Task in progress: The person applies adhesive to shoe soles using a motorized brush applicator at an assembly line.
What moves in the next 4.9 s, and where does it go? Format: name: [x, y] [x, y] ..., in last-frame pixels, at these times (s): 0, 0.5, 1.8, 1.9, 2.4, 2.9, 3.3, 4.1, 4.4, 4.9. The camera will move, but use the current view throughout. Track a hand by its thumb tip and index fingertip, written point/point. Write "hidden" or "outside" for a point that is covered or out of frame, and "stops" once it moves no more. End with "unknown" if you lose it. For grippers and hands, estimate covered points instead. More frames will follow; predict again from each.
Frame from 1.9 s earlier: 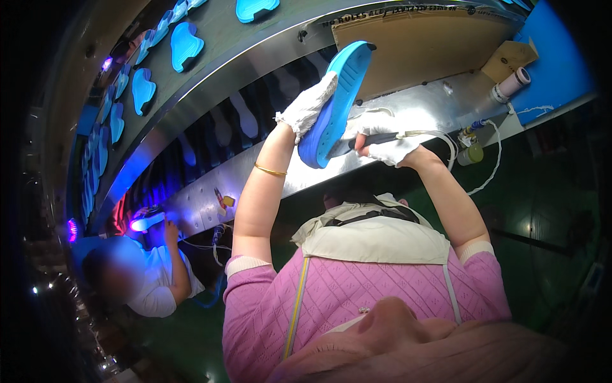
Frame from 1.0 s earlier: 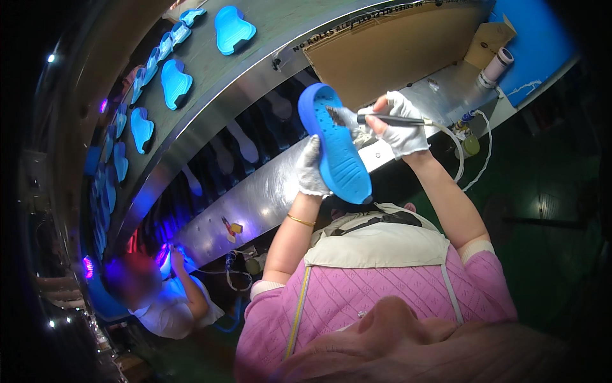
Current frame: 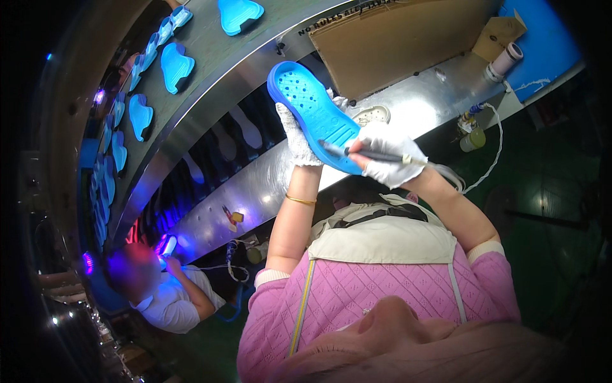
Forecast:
black-handled glue brush with hose: [368, 154] [375, 145] [369, 148] [366, 152] [367, 142] [366, 170] [362, 156] [391, 79] [420, 78] [422, 89]
blue shoe sole: [316, 117] [324, 98] [323, 85] [333, 85] [357, 116] [323, 92] [327, 96] [329, 99] [317, 48] outside
left hand: [273, 109]/[316, 87] [284, 119]/[331, 89] [274, 91]/[329, 78] [283, 85]/[332, 79] [328, 93]/[342, 104] [282, 101]/[335, 84] [286, 106]/[339, 92] [296, 109]/[334, 100] [270, 46]/[327, 36] outside
right hand: [357, 160]/[358, 151] [362, 147]/[363, 141] [360, 159]/[362, 152] [354, 161]/[354, 158] [362, 158]/[360, 152] [349, 179]/[348, 172] [344, 168]/[343, 158] [383, 86]/[384, 83] [411, 85]/[413, 77] [412, 96]/[419, 83]

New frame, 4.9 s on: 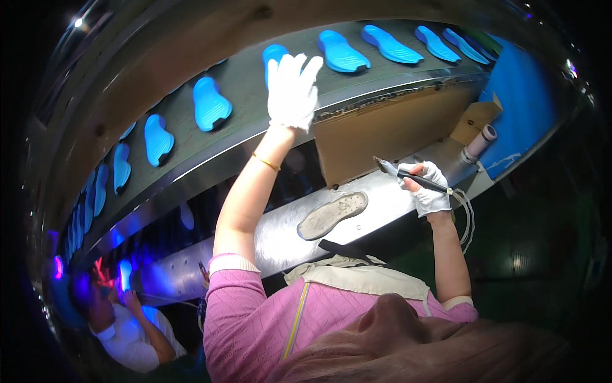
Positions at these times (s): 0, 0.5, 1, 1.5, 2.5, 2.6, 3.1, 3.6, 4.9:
black-handled glue brush with hose: [413, 177] [402, 172] [336, 194] [324, 236] [354, 237] [356, 232] [349, 235] [347, 238] [359, 195]
blue shoe sole: [274, 61] [223, 109] stops
blue shoe sole: [342, 53] [255, 157] [306, 236] [304, 236] [295, 205] [286, 202] [287, 199] [318, 197] [328, 228]
left hand: [315, 81]/[316, 64] [165, 131]/[200, 132] [260, 203]/[302, 189] [261, 211]/[294, 195] [253, 214]/[302, 178] [247, 216]/[298, 176] [248, 221]/[308, 174] [313, 173]/[323, 179] [301, 211]/[336, 202]
right hand: [405, 182]/[411, 173] [395, 169]/[403, 163] [323, 197]/[331, 188] [313, 241]/[313, 233] [336, 240]/[335, 238] [342, 233]/[341, 229] [338, 247]/[339, 240] [336, 252]/[335, 246] [346, 196]/[352, 189]

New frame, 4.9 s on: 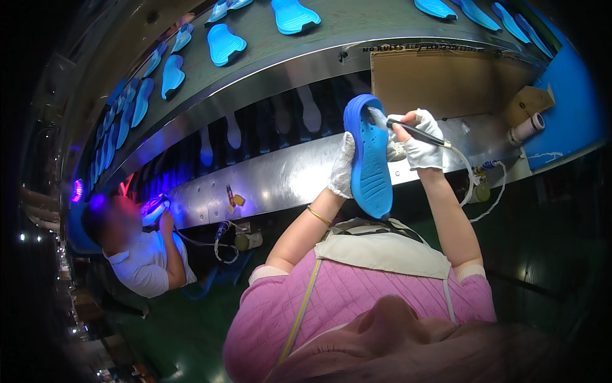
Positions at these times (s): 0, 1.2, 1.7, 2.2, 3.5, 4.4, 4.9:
black-handled glue brush with hose: [407, 129] [407, 144] [434, 124] [420, 148] [419, 146] [433, 148] [440, 122]
blue shoe sole: [369, 156] [367, 121] [387, 103] [387, 86] [415, 115] [404, 104] [408, 112]
left hand: [345, 132]/[381, 134] [327, 102]/[369, 96] [351, 99]/[394, 94] [362, 92]/[397, 85] [399, 84]/[410, 101] [381, 94]/[415, 102] [381, 99]/[413, 110]
right hand: [394, 127]/[401, 121] [396, 144]/[399, 138] [424, 123]/[426, 118] [410, 147]/[412, 144] [411, 156]/[412, 149] [417, 149]/[417, 146] [428, 125]/[429, 121]

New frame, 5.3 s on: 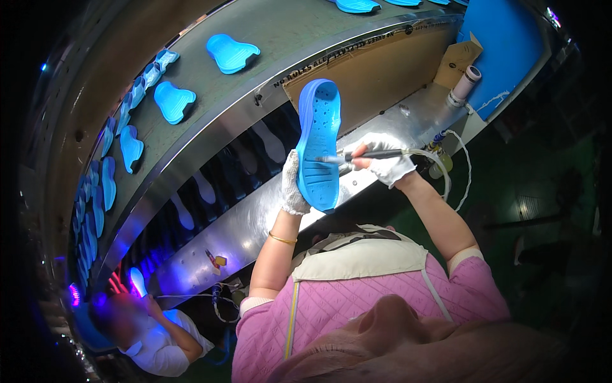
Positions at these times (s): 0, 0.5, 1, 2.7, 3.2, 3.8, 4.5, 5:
black-handled glue brush with hose: [366, 155] [378, 113] [401, 135] [349, 158] [343, 195] [338, 205] [342, 190] [345, 195]
blue shoe sole: [318, 144] [322, 138] [300, 21] [195, 97] stops
blue shoe sole: [356, 5] [356, 5] [356, 5] [327, 180] [313, 192] [283, 173] [265, 163] [310, 158]
left hand: [290, 149]/[322, 142] [290, 145]/[327, 140] [309, 49]/[313, 38] [279, 159]/[316, 146] [264, 165]/[309, 152] [250, 183]/[297, 147] [238, 193]/[290, 138] [298, 140]/[311, 141]
right hand: [354, 156]/[354, 150] [369, 125]/[370, 121] [390, 141]/[392, 135] [333, 162]/[336, 153] [336, 198]/[336, 192] [333, 208]/[332, 203] [335, 204]/[334, 197] [338, 210]/[335, 203]

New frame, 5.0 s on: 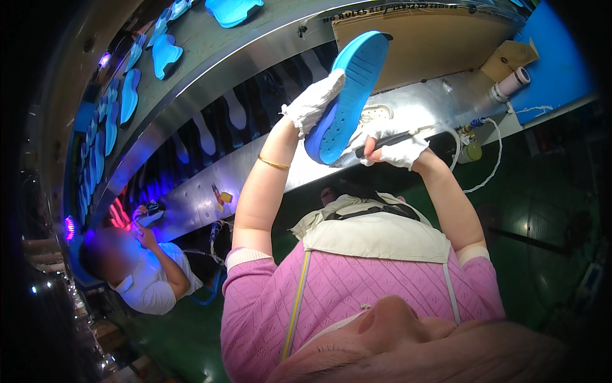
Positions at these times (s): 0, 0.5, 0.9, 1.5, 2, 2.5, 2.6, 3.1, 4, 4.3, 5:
black-handled glue brush with hose: [377, 145] [381, 131] [393, 128] [392, 104] [378, 139] [375, 154] [389, 136] [393, 140] [382, 156] [366, 155] [398, 132]
blue shoe sole: [348, 98] [345, 104] [336, 101] [359, 130] [338, 116] [331, 116] [335, 116] [332, 82] [323, 73] [347, 86] [361, 98]
left hand: [341, 75]/[350, 83] [349, 76]/[352, 87] [331, 74]/[345, 82] [327, 106]/[363, 102] [297, 93]/[338, 83] [289, 90]/[334, 81] [287, 98]/[341, 85] [287, 103]/[340, 76] [270, 83]/[336, 65] [303, 71]/[345, 77] [322, 75]/[355, 85]
right hand: [365, 159]/[365, 151] [373, 147]/[373, 142] [381, 141]/[382, 135] [376, 106]/[385, 99] [363, 145]/[364, 135] [364, 157]/[364, 151] [376, 141]/[374, 135] [373, 146]/[374, 139] [367, 163]/[369, 157] [358, 161]/[356, 157] [381, 143]/[380, 136]

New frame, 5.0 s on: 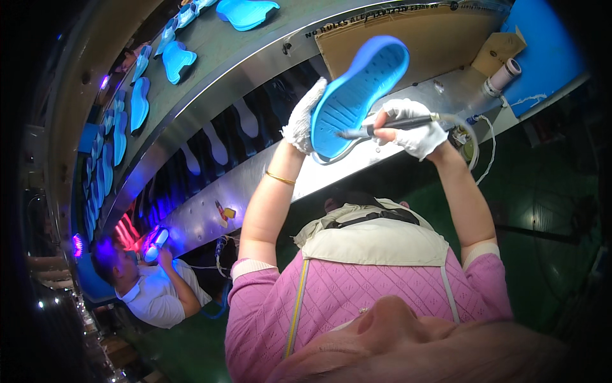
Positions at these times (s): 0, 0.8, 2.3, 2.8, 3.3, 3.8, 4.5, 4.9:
black-handled glue brush with hose: [392, 125] [377, 121] [425, 94] [412, 89] [358, 108] [350, 129] [367, 170] [352, 169]
blue shoe sole: [356, 98] [336, 100] [238, 3] [143, 60] hidden hidden hidden hidden
blue shoe sole: hidden outside outside [221, 49] [325, 152] [333, 146] [330, 157] [281, 134]
left hand: [319, 80]/[350, 88] [300, 104]/[343, 96] [286, 13]/[278, 3] [159, 64]/[176, 51] [268, 124]/[319, 106] [279, 110]/[327, 100] [300, 146]/[335, 138] [243, 149]/[300, 103]
right hand: [377, 137]/[376, 130] [364, 127]/[362, 120] [412, 98]/[418, 91] [401, 89]/[408, 80] [344, 110]/[353, 102] [340, 135]/[346, 127] [357, 170]/[359, 166] [341, 176]/[343, 168]

